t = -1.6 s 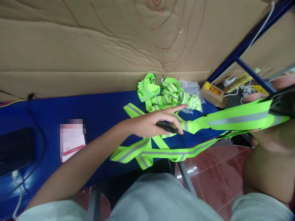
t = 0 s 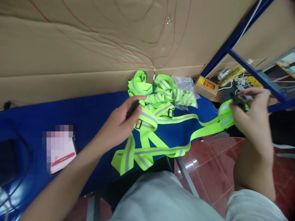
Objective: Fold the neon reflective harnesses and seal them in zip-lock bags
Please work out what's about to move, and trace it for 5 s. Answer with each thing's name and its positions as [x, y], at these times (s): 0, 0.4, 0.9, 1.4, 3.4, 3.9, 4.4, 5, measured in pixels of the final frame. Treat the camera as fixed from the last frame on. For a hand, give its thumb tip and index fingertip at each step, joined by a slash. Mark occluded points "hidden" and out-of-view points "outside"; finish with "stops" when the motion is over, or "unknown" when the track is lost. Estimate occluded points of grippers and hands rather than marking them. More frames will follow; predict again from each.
neon reflective harness: [164, 132] [147, 132] [136, 132] [105, 113] [89, 94] [105, 92] [112, 100] [128, 111]
left hand: [143, 108]/[145, 99] [117, 118]/[129, 83] [112, 110]/[120, 73] [96, 112]/[93, 61] [48, 72]/[66, 88] [88, 85]/[94, 78] [126, 96]/[115, 76] [140, 113]/[131, 108]
right hand: [226, 106]/[235, 92] [176, 103]/[163, 87] [154, 101]/[127, 79] [113, 79]/[101, 23] unknown

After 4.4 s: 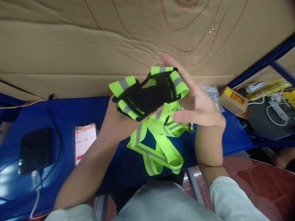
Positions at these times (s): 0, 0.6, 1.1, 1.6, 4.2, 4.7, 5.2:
neon reflective harness: [154, 117] [163, 127] [163, 116] [144, 112] [144, 96] [156, 103] [153, 96]
left hand: [164, 111]/[156, 88] [173, 130]/[163, 121] [179, 120]/[179, 115] [156, 97]/[164, 88] [155, 94]/[163, 90] [152, 98]/[169, 99] [163, 112]/[165, 99]
right hand: [167, 120]/[157, 78] [165, 121]/[172, 108] [167, 98]/[163, 83] [157, 115]/[142, 100] [164, 107]/[150, 76] [170, 95]/[151, 83] [171, 100]/[166, 62]

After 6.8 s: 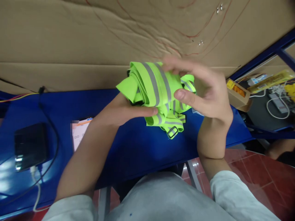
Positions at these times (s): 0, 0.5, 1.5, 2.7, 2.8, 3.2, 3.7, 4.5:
neon reflective harness: [150, 85] [163, 72] [135, 80] [234, 128] [233, 130] [229, 130] [175, 120] [175, 145]
clear zip-lock bag: hidden hidden hidden [209, 114] [209, 114] [207, 81] [135, 133] [142, 151]
left hand: [162, 112]/[164, 85] [156, 87]/[164, 79] [161, 108]/[136, 53] [200, 116]/[202, 117] [202, 112]/[204, 114] [174, 82]/[171, 83] [122, 151]/[105, 140] [155, 159]/[157, 140]
right hand: [169, 100]/[154, 71] [163, 81]/[166, 60] [137, 102]/[140, 50] [240, 129]/[237, 125] [238, 131]/[235, 126] [233, 136]/[225, 125] [172, 126]/[175, 117] [176, 150]/[173, 139]

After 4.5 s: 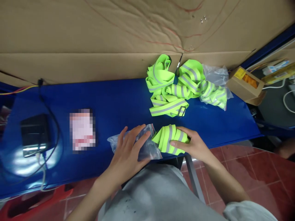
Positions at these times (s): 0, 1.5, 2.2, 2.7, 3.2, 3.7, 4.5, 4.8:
neon reflective harness: [171, 139] [161, 145] [151, 135] [145, 134] [138, 132] [138, 127] [136, 125] [140, 127]
clear zip-lock bag: [135, 144] [132, 152] [128, 138] [140, 129] [140, 125] [139, 121] [137, 119] [140, 123]
left hand: [149, 152]/[150, 133] [158, 157]/[154, 130] [157, 139]/[155, 119] [160, 131]/[144, 98] [137, 120]/[142, 106] [123, 107]/[134, 107] [113, 101]/[127, 98] [118, 104]/[131, 102]
right hand: [170, 144]/[170, 133] [155, 146]/[153, 134] [152, 138]/[147, 131] [151, 131]/[148, 134] [148, 118]/[158, 117] [150, 113]/[155, 106] [152, 107]/[157, 110] [150, 109]/[156, 111]

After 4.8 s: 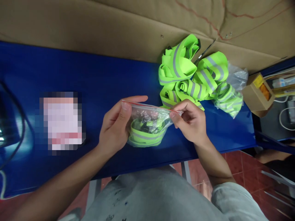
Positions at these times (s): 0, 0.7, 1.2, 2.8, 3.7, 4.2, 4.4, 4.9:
neon reflective harness: [147, 130] [149, 133] [152, 137] [128, 109] stops
clear zip-lock bag: [148, 125] [152, 128] [155, 133] [122, 124] stops
neon reflective harness: [178, 60] [178, 60] [178, 60] [178, 60] [181, 65] [197, 58] [207, 73] [172, 80]
left hand: [127, 101]/[144, 98] [131, 107]/[146, 104] [137, 114]/[153, 108] [99, 78]/[82, 49] [161, 93]/[155, 63] unknown
right hand: [169, 113]/[174, 116] [169, 118]/[173, 121] [167, 123]/[171, 124] [209, 93]/[203, 83] [188, 68]/[192, 38] [274, 62]/outside outside unknown

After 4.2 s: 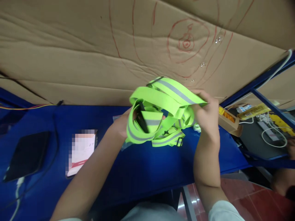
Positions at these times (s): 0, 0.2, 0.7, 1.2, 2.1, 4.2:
neon reflective harness: [161, 107] [168, 112] [154, 116] [155, 119] [158, 116] [167, 112]
left hand: [145, 100]/[161, 114] [146, 113]/[152, 118] [139, 116]/[150, 95] [148, 118]/[148, 111] [150, 120]/[159, 109] unknown
right hand: [191, 106]/[183, 93] [205, 100]/[200, 88] [152, 127]/[156, 90] [169, 113]/[157, 102] [161, 126]/[159, 109] outside/[292, 139]

